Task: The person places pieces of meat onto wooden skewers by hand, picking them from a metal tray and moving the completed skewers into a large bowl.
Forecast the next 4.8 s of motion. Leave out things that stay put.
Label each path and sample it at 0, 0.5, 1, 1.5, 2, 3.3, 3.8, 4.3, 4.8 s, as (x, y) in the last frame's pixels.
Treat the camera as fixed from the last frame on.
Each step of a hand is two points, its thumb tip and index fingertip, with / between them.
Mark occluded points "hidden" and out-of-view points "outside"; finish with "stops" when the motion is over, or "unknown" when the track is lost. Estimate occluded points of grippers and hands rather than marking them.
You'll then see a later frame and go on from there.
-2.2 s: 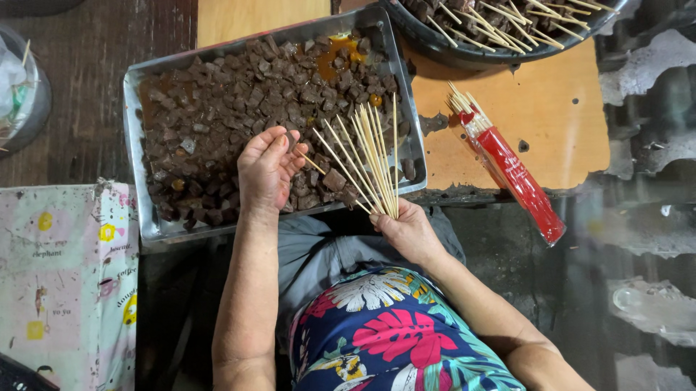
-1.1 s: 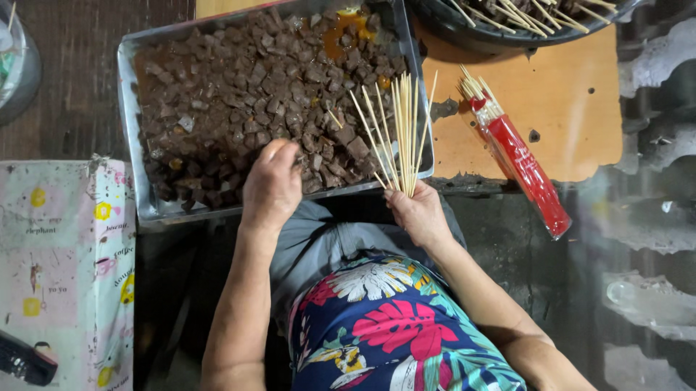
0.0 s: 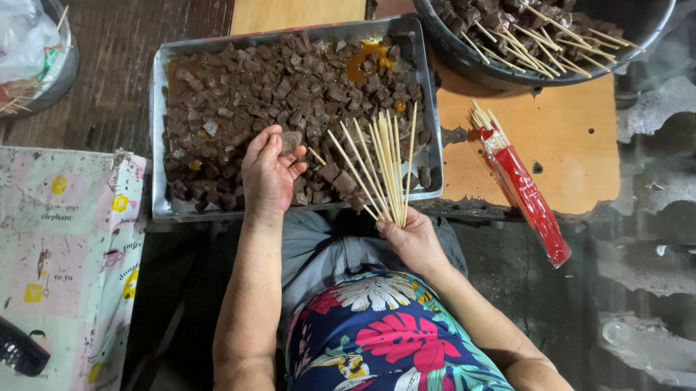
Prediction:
bundle of wooden skewers: (383, 169) (377, 172) (372, 173) (369, 164) (359, 162) (471, 154) (420, 163) (408, 166) (395, 164)
wooden skewer for meat cubes: (343, 184) (337, 190) (329, 189) (324, 179) (324, 185) (415, 158) (371, 177) (360, 181) (350, 181)
brown meat cube: (329, 171) (323, 180) (319, 179) (314, 168) hidden (411, 150) (365, 172) (356, 176) (345, 176)
brown meat cube: (288, 142) (293, 154) (305, 162) (304, 154) (312, 161) (404, 136) (356, 158) (345, 163) (334, 162)
brown meat cube: hidden hidden hidden hidden hidden (373, 131) (334, 132) (328, 141) (324, 145)
left hand: (273, 135)/(280, 124) (282, 140)/(290, 133) (297, 147)/(304, 139) (282, 137)/(303, 132) (290, 141)/(304, 144) (377, 136)/(377, 121) (325, 126)/(327, 122) (324, 132)/(325, 129) (320, 138)/(323, 138)
right hand: (380, 223)/(380, 223) (378, 225)/(377, 223) (369, 227)/(368, 228) (361, 221)/(362, 223) (349, 218)/(350, 220) (439, 207)/(440, 210) (404, 219)/(405, 218) (394, 221)/(395, 222) (383, 218)/(384, 222)

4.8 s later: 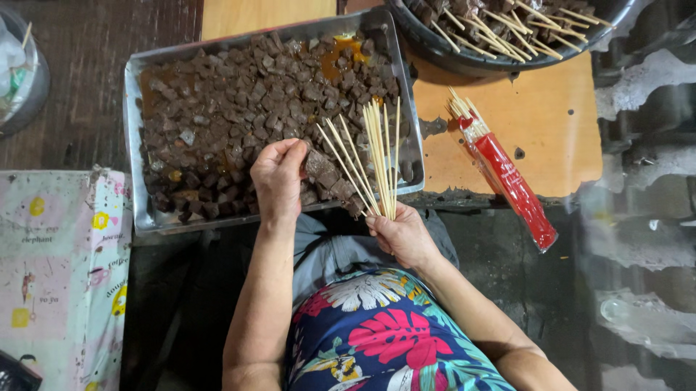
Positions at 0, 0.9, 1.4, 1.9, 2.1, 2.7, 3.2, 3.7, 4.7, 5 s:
bundle of wooden skewers: (377, 163) outside outside (611, 18) (626, 42) (483, 145) (438, 161) (403, 174) (381, 177) (379, 173)
wooden skewer for meat cubes: hidden hidden hidden hidden hidden (458, 140) (397, 166) (366, 181) (350, 192) (348, 192)
brown meat cube: hidden hidden hidden hidden hidden hidden (361, 124) (328, 129) (326, 152) (327, 154)
left hand: (299, 141)/(304, 141) (290, 176)/(268, 165) (289, 175)/(272, 170) (286, 176)/(269, 170) (292, 173)/(272, 163) (389, 140)/(392, 135) (355, 127)/(361, 119) (320, 118)/(329, 118) (311, 129)/(325, 131) (316, 133)/(327, 139)
right hand: (370, 218)/(371, 222) (616, 20)/(615, 21) outside (664, 7)/(660, 13) (590, 85)/(588, 89) (461, 197)/(453, 194) (418, 217)/(417, 214) (397, 227)/(395, 222) (373, 231)/(373, 226) (369, 229)/(369, 226)

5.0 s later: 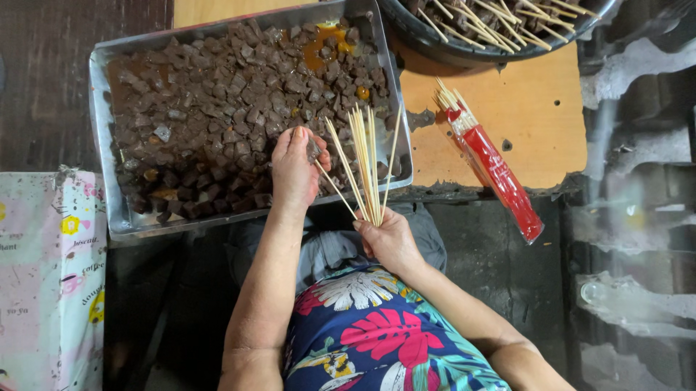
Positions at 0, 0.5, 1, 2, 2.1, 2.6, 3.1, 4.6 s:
bundle of wooden skewers: (365, 167) (343, 139) (447, 105) (443, 127) (428, 131) (371, 152) (354, 143) (401, 145)
wooden skewer for meat cubes: (335, 187) (304, 157) (400, 113) (394, 136) (380, 140) (333, 172) (317, 162) (360, 157)
brown meat cube: (311, 149) (309, 159) (409, 138) (402, 160) (391, 164) (354, 191) (338, 186) (379, 185)
brown meat cube: hidden hidden hidden hidden hidden (286, 124) (325, 176) (362, 165)
left hand: (299, 128)/(311, 134) (297, 141)/(309, 146) (387, 163)/(376, 155) (371, 137)/(369, 136) (341, 119)/(345, 118) (272, 115)/(289, 116) (304, 142)/(313, 139) (309, 94)/(319, 92)
right hand: (357, 224)/(357, 220) (339, 201)/(339, 199) (418, 163)/(419, 164) (412, 184)/(412, 182) (402, 192)/(403, 189) (370, 210)/(369, 207) (351, 203)/(351, 199) (393, 203)/(391, 199)

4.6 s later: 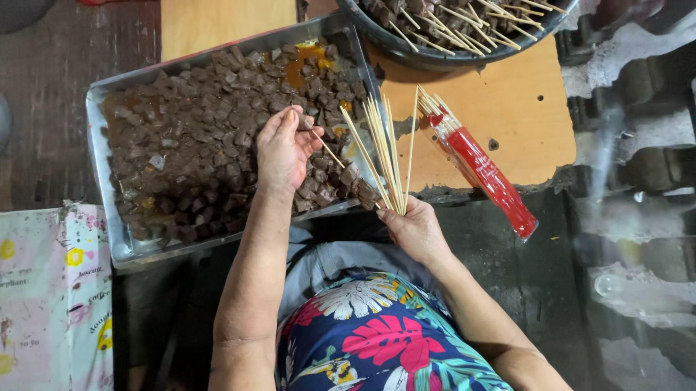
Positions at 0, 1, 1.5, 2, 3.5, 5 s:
bundle of wooden skewers: (386, 155) (415, 150) (430, 146) (389, 160) (341, 160) (436, 149)
wooden skewer for meat cubes: (346, 169) (369, 160) (387, 151) (347, 175) (313, 185) (361, 185)
brown meat cube: (367, 195) (382, 185) (396, 180) (365, 198) (323, 202) (402, 193)
brown meat cube: (349, 177) (373, 164) (386, 161) (349, 180) hidden (389, 173)
brown meat cube: (300, 119) (361, 147) (378, 141) (336, 162) hidden (377, 155)
brown meat cube: hidden hidden hidden (306, 121) (298, 167) (366, 138)
left hand: (291, 112)/(302, 109) (319, 129)/(313, 114) (336, 123)/(337, 112) (299, 120)/(301, 113) (273, 144)/(289, 141) (353, 157)/(346, 145)
right hand: (382, 213)/(380, 209) (393, 206)/(391, 204) (404, 199)/(405, 197) (380, 217)/(378, 213) (344, 221)/(338, 214) (414, 204)/(411, 206)

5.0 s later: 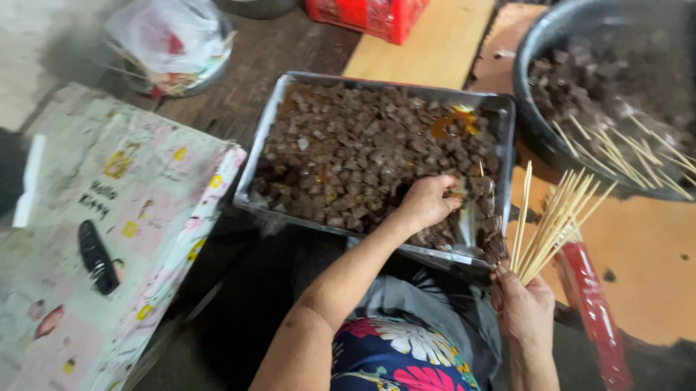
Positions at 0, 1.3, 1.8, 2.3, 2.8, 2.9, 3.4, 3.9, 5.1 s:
bundle of wooden skewers: (549, 225) (452, 198) (488, 196) outside outside outside outside (572, 185) (530, 211)
wooden skewer for meat cubes: (488, 217) (408, 199) (439, 190) (695, 111) outside outside outside stops
brown meat cube: (495, 250) (416, 232) (443, 228) (639, 175) hidden hidden hidden hidden hidden
brown meat cube: (490, 227) (404, 213) (433, 208) hidden hidden hidden hidden hidden hidden
brown meat cube: (486, 206) (394, 195) (426, 187) hidden hidden hidden hidden hidden hidden
brown meat cube: (483, 188) (386, 179) (420, 170) hidden hidden hidden hidden hidden hidden
brown meat cube: (455, 191) (383, 162) (415, 153) hidden hidden hidden hidden hidden hidden
left hand: (461, 199)/(458, 186) (380, 157)/(382, 150) (365, 165)/(354, 150) (376, 190)/(363, 174) (378, 190)/(362, 178) (379, 190)/(362, 179) (379, 188)/(365, 177) (363, 184)/(358, 169) (419, 154)/(408, 130)
right hand: (503, 265)/(500, 266) (429, 247)/(425, 246) (456, 242)/(451, 243) (647, 198)/(644, 200) outside outside outside (541, 242)/(534, 237) (489, 249)/(487, 246)

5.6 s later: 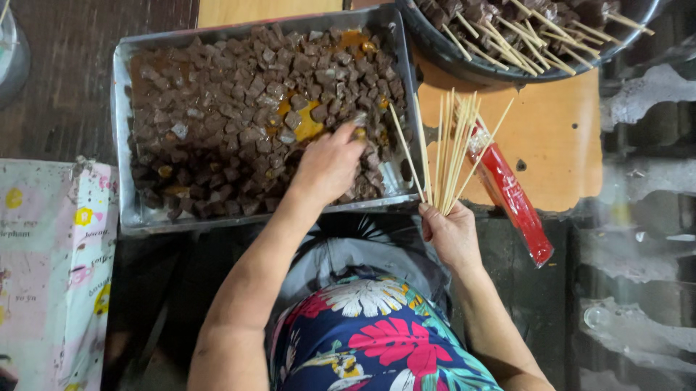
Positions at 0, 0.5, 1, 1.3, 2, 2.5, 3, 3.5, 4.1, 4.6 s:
bundle of wooden skewers: (452, 152) (433, 158) (397, 158) (379, 165) (365, 155) (384, 153) (371, 162) (368, 164) (409, 148) (405, 153)
wooden skewer for meat cubes: (407, 152) (385, 163) (351, 167) (338, 174) (325, 165) (345, 163) (334, 171) (331, 174) (363, 154) (360, 158)
brown meat cube: hidden hidden (301, 109) (291, 116) (337, 178) (356, 176) (345, 183) (341, 186) (375, 175) (374, 180)
brown meat cube: hidden hidden hidden hidden hidden hidden (295, 118) (299, 129) (367, 160) (366, 165)
left hand: (351, 160)/(356, 153) (298, 116)/(295, 114) (299, 110)/(300, 101) (284, 113)/(291, 108) (327, 166)/(331, 159) (303, 135)/(288, 128) (292, 116)/(294, 108) (296, 126)/(300, 121) (305, 123)/(303, 106) (312, 113)/(310, 96)
right hand: (422, 206)/(420, 205) (409, 212)/(407, 208) (387, 215)/(384, 210) (373, 219)/(370, 212) (355, 211)/(353, 209) (374, 209)/(371, 205) (366, 216)/(363, 212) (362, 217)/(359, 212) (386, 205)/(383, 201) (386, 209)/(384, 205)

